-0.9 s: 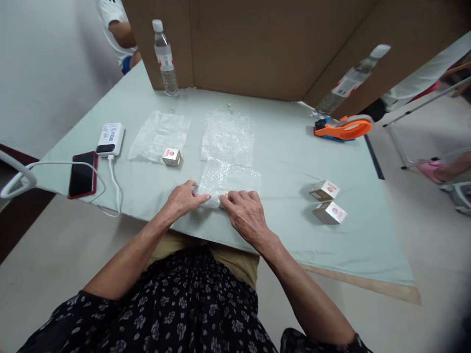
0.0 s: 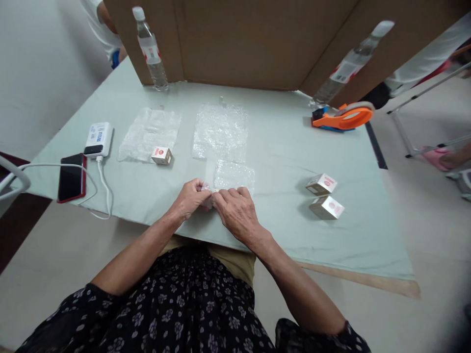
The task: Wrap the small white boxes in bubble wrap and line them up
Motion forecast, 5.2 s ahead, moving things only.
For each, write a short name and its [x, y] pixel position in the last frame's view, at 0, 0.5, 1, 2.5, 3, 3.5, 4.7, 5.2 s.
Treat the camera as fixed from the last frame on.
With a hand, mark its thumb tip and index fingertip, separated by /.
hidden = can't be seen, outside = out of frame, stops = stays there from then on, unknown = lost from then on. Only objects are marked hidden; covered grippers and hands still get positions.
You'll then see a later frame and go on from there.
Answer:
small white box: [213, 198] [220, 200] [228, 203] hidden [223, 202] [229, 203] [229, 203] [224, 206]
bubble wrap sheet: [232, 181] [232, 181] [235, 190] [229, 185] [229, 186] [230, 186] [233, 188] [227, 199]
left hand: [213, 193]/[209, 190] [213, 196]/[220, 200] [220, 201]/[223, 200] [221, 202]/[226, 201] [226, 204]/[227, 189] [223, 208]/[230, 188] [223, 210]/[235, 197] [223, 206]/[226, 195]
right hand: [218, 200]/[216, 202] [225, 208]/[215, 205] [242, 208]/[259, 197] [228, 207]/[221, 201] [233, 209]/[220, 202] [244, 184]/[238, 186] [235, 177]/[238, 180] [230, 195]/[229, 195]

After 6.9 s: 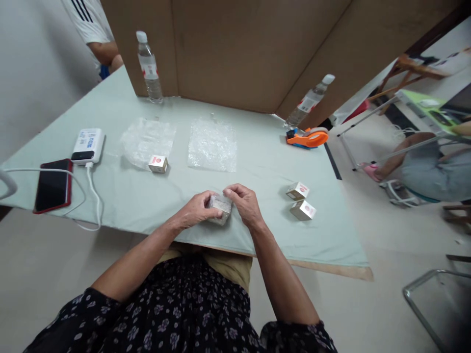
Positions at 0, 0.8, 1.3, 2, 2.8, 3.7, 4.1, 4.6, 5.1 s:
small white box: [219, 210] [215, 213] [216, 211] [278, 162] [277, 155] stops
small white box: [303, 211] [303, 211] [303, 211] [303, 211] [303, 211] [304, 213] [281, 203] [220, 193] [218, 192]
bubble wrap sheet: [219, 207] [215, 211] [216, 211] [278, 162] [277, 155] stops
bubble wrap sheet: [213, 146] [213, 146] [213, 146] [213, 146] [215, 146] [218, 187] [216, 189] [213, 190] [214, 183]
left hand: [221, 212]/[222, 201] [215, 210]/[217, 195] [216, 206]/[216, 197] [235, 197]/[235, 186] [206, 170]/[211, 169] [202, 216]/[209, 218] [203, 221]/[208, 222] [202, 222]/[208, 223] [204, 210]/[209, 211]
right hand: [225, 189]/[225, 193] [222, 205]/[214, 206] [228, 214]/[225, 197] [271, 167]/[278, 157] [248, 173]/[246, 165] [293, 210]/[298, 200] [276, 208]/[284, 197] [218, 198]/[216, 186] [222, 193]/[221, 181]

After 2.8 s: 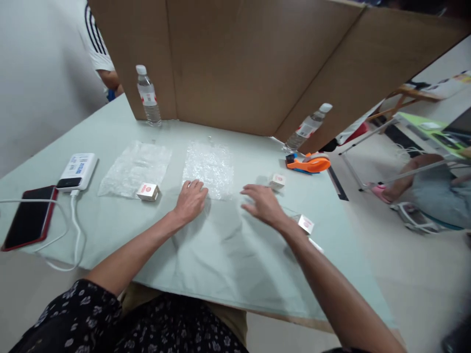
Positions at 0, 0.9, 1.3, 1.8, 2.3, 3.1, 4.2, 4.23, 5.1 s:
small white box: [313, 245] [308, 254] [280, 241] [212, 224] [209, 225] [210, 229] [202, 238] [202, 237] [196, 235]
bubble wrap sheet: [208, 173] [208, 222] [206, 224] [203, 225] [203, 220] [212, 212] [205, 218] stops
left hand: [198, 197]/[205, 196] [190, 254]/[198, 257] [190, 260]/[197, 261] [190, 261]/[197, 263] [191, 249]/[197, 250] [205, 223]/[205, 223] [197, 228]/[197, 229] [195, 227]/[195, 228] [183, 227]/[177, 231]
right hand: [244, 202]/[241, 193] [294, 251]/[300, 238] [274, 249]/[283, 235] [209, 231]/[209, 216] [213, 228]/[213, 212] [214, 226]/[216, 231] [205, 245]/[202, 237] [205, 244]/[202, 236] [200, 240]/[200, 234]

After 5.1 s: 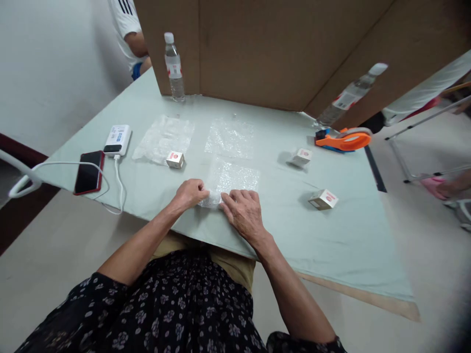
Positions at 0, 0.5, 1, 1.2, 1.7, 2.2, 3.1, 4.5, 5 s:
small white box: [219, 199] [224, 200] [230, 203] [231, 206] [233, 205] stops
bubble wrap sheet: [231, 183] [238, 183] [240, 190] [238, 191] [235, 188] [229, 186] stops
left hand: [206, 192]/[201, 195] [224, 193]/[225, 193] [228, 199]/[229, 200] [226, 201]/[227, 203] [227, 203]/[228, 202] [228, 202]/[227, 202] [227, 206]/[228, 205] [230, 210]/[236, 194] [230, 211]/[238, 201]
right hand: [222, 202]/[222, 198] [225, 206]/[226, 202] [250, 207]/[248, 202] [253, 212]/[259, 207] [241, 200]/[249, 193] [235, 199]/[242, 187] [236, 213]/[235, 203] [246, 215]/[244, 192] [243, 191]/[239, 186]

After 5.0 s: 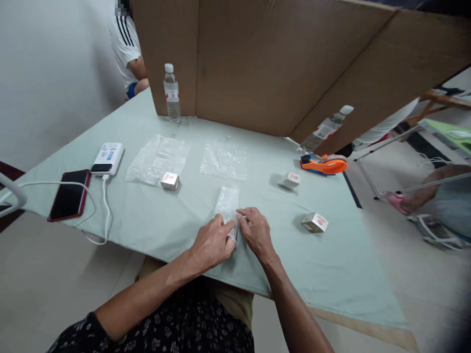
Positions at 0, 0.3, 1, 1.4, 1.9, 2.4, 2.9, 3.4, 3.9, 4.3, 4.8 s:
small white box: [231, 234] [232, 232] [229, 228] [224, 230] [224, 233] [226, 221] [223, 223] [220, 225] [221, 225] [220, 229] [221, 229]
bubble wrap sheet: [227, 209] [228, 208] [231, 215] [227, 224] [224, 231] [227, 217] [224, 220] [220, 222] [222, 222] [222, 225] [221, 227]
left hand: [227, 237]/[235, 225] [227, 237]/[231, 226] [226, 234]/[228, 228] [223, 229]/[222, 225] [223, 232]/[230, 218] [227, 220]/[229, 210] [226, 220]/[226, 203] [222, 223]/[220, 198] [222, 217]/[223, 200] [222, 226]/[223, 202] [223, 223]/[223, 204]
right hand: [239, 215]/[235, 209] [232, 198]/[235, 197] [232, 199]/[233, 205] [231, 224]/[228, 224] [228, 240]/[221, 229] [229, 213]/[227, 209] [223, 226]/[224, 216] [227, 214]/[226, 213] [221, 227]/[226, 215] [231, 217]/[230, 215] [230, 216]/[228, 217]

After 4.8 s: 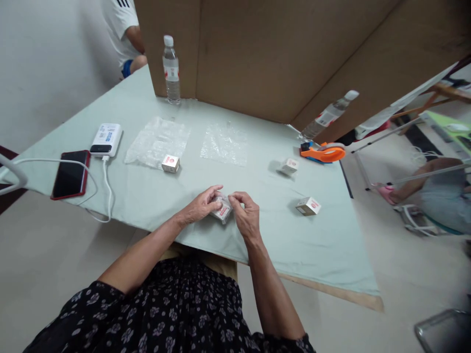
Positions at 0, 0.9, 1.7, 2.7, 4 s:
small white box: [222, 210] [224, 207] [290, 181] stops
small white box: [308, 207] [308, 207] [308, 207] [308, 207] [223, 210]
bubble wrap sheet: [222, 208] [224, 207] [290, 181] stops
bubble wrap sheet: [224, 144] [224, 144] [224, 144] [226, 157] [217, 217]
left hand: [224, 204]/[225, 187] [224, 199]/[224, 187] [223, 210]/[231, 200] [220, 209]/[228, 197] [206, 238]/[210, 236]
right hand: [231, 197]/[229, 199] [222, 215]/[223, 204] [292, 185]/[290, 177] [236, 175]/[232, 177] [220, 217]/[220, 197]

